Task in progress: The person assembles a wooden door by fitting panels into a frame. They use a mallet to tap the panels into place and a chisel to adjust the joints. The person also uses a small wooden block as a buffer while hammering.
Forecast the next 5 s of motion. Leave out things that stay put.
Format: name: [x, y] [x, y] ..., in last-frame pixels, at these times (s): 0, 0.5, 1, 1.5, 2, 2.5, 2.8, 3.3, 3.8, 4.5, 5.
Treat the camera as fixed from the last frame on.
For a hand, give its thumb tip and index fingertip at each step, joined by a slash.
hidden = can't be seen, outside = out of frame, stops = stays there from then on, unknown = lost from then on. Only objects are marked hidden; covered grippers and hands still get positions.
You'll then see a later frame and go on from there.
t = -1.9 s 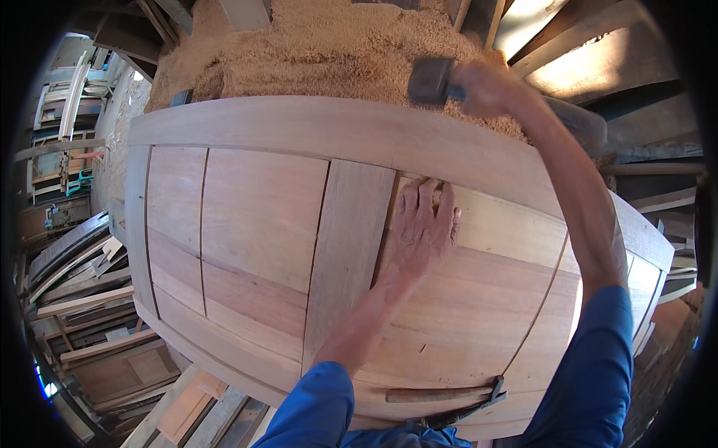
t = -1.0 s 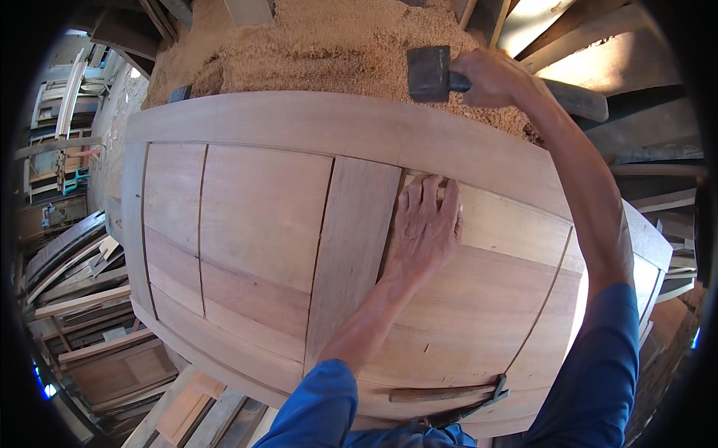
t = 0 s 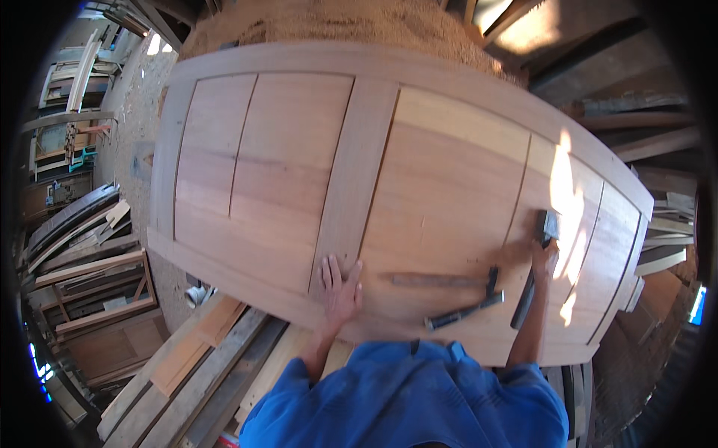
dark-handled chisel: [464, 311] [464, 311] [464, 311] [464, 311] [464, 311] [453, 309] [459, 303] [544, 321] [609, 311] [620, 286] [624, 282]
left hand: [360, 286]/[358, 261] [353, 278]/[357, 256] [342, 278]/[346, 251] [345, 276]/[358, 256] [363, 280]/[363, 256] [361, 276]/[362, 253] [356, 264]/[351, 242] [375, 252]/[347, 234] [410, 243]/[387, 225] [524, 255]/[526, 233] [524, 258]/[531, 236]
right hand: [534, 241]/[543, 237] [530, 231]/[545, 229] [477, 266]/[487, 251] [435, 272]/[438, 268] [422, 298]/[432, 287] [460, 303]/[470, 296] [435, 302]/[440, 298] [533, 339]/[541, 312] [597, 323]/[604, 315] [614, 299]/[616, 288] [622, 294]/[620, 285]

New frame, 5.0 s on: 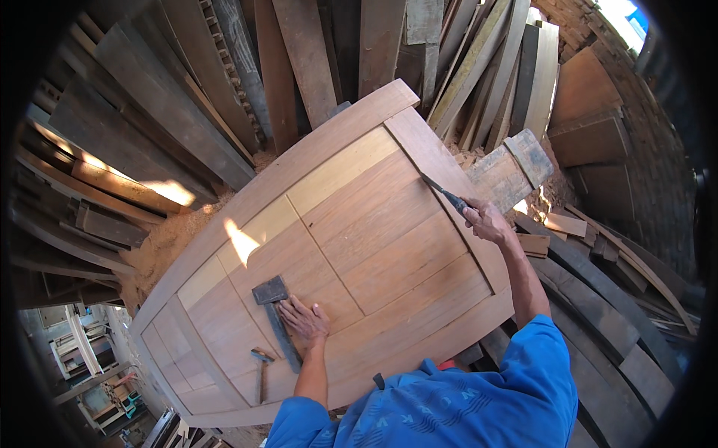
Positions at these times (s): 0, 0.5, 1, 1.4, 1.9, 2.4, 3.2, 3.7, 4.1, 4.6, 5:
dark-handled chisel: [451, 198] [450, 197] [446, 195] [443, 185] [443, 184] [438, 175] [438, 179] [411, 251] [412, 258] [404, 272] [373, 293]
right hand: [465, 211]/[461, 200] [463, 211]/[459, 203] [459, 210]/[457, 199] [457, 199]/[452, 191] [458, 197]/[453, 189] [453, 191]/[448, 182] [452, 198]/[448, 183] [410, 283]/[424, 270] [412, 267]/[424, 255] [407, 274]/[419, 264] [382, 293]/[394, 282]

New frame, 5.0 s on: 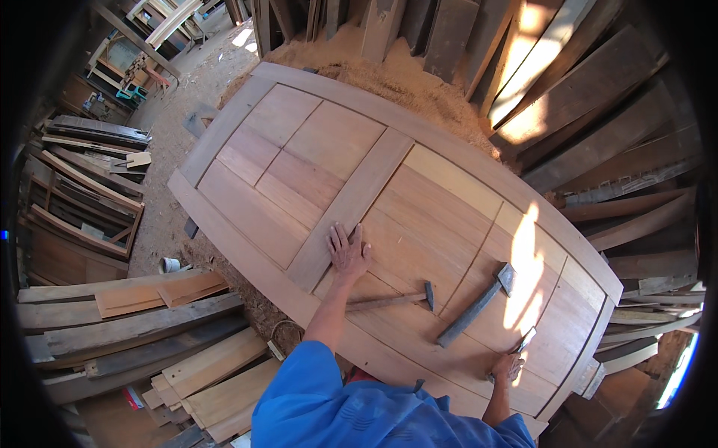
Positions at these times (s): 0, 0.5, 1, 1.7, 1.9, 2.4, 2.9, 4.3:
short flat wooden block: [536, 418] [536, 418] [536, 418] [536, 418] [536, 418] [536, 418] [539, 407] [633, 362]
left hand: [369, 247]/[357, 224] [364, 240]/[352, 222] [400, 283]/[396, 258] [526, 339]/[538, 319] [545, 346]/[560, 332] [552, 360]/[561, 352] [551, 363]/[559, 355] [594, 369]/[620, 347]
right hand: [506, 354]/[515, 356] [505, 353]/[513, 351] [502, 357]/[514, 354] [535, 432]/[540, 435] [509, 447]/outside [498, 427]/[500, 434] [511, 414]/[507, 417] [623, 376]/[619, 375]

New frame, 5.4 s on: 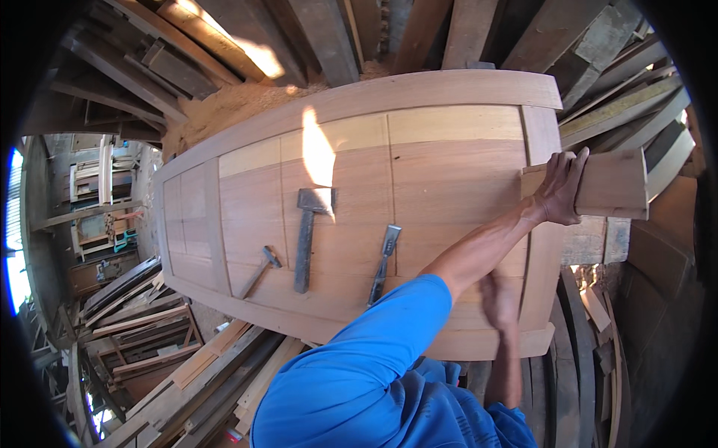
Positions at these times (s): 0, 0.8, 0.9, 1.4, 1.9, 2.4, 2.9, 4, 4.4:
heavy dark square-headed mallet: [306, 235] [314, 236] [322, 232] [462, 288] [611, 339] [649, 320] [670, 287] [683, 276] [658, 266]
short flat wooden block: [589, 185] [345, 237] [341, 236] [505, 171] [599, 244] [596, 222] stops
left hand: [575, 212]/[578, 146] [398, 250]/[362, 173] [393, 252]/[361, 175] [481, 222]/[457, 148] [575, 254]/[597, 203] [569, 243]/[588, 187] stops
right hand: [485, 284]/[486, 271] [312, 251]/[317, 232] [319, 243]/[326, 227] [455, 275]/[461, 273] [601, 333]/[602, 327] [645, 305]/[653, 300] [659, 281]/[667, 270] [678, 267]/[681, 263] [651, 264]/[657, 251]

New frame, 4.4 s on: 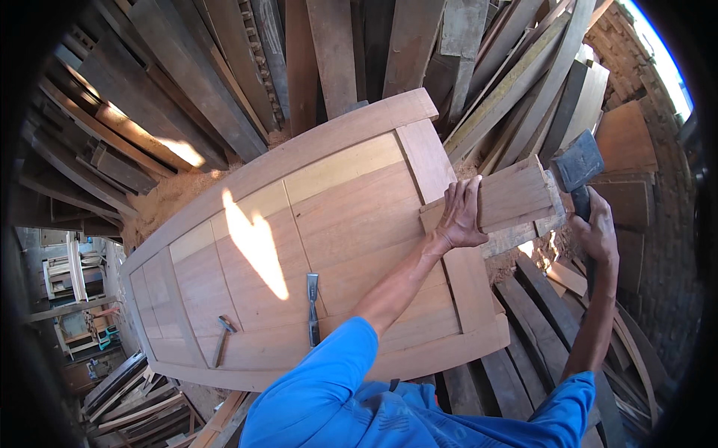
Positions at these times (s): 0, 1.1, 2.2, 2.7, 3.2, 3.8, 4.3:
heavy dark square-headed mallet: [583, 209] [494, 207] [411, 230] [387, 230] [465, 320] [475, 390] [521, 350]
short flat wooden block: [490, 200] [330, 236] stops
left hand: [481, 233]/[476, 173] [442, 261]/[432, 227] [432, 270]/[429, 237] [433, 263]/[433, 231] [434, 258]/[431, 229] stops
right hand: [577, 213]/[580, 196] [481, 204]/[490, 193] [401, 229]/[416, 220] [404, 243]/[413, 210] [461, 321]/[460, 306] [487, 368]/[482, 372] [516, 335]/[517, 338]

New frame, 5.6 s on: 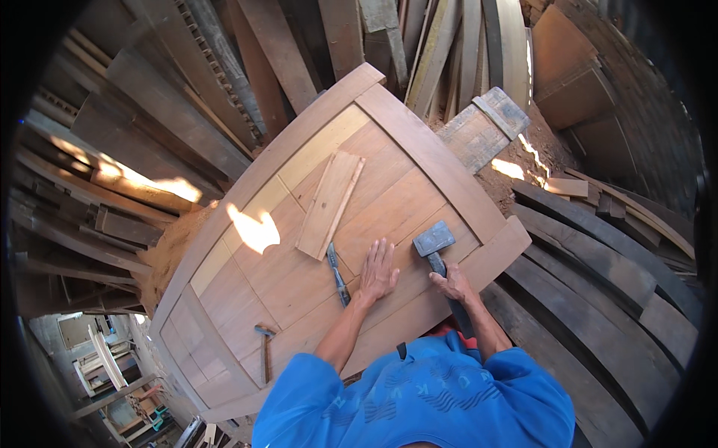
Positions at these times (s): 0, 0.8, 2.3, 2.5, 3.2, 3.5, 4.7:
heavy dark square-headed mallet: [444, 274] [462, 263] [417, 283] stops
left hand: [395, 271]/[387, 243] [324, 324]/[301, 316] [269, 372]/[255, 366] [276, 376]/[259, 368] stops
right hand: [433, 276]/[440, 271] [447, 250]/[461, 239] [335, 338]/[347, 310] [337, 334]/[349, 305] [343, 333]/[355, 312] [345, 334]/[359, 314] [335, 329]/[346, 313]

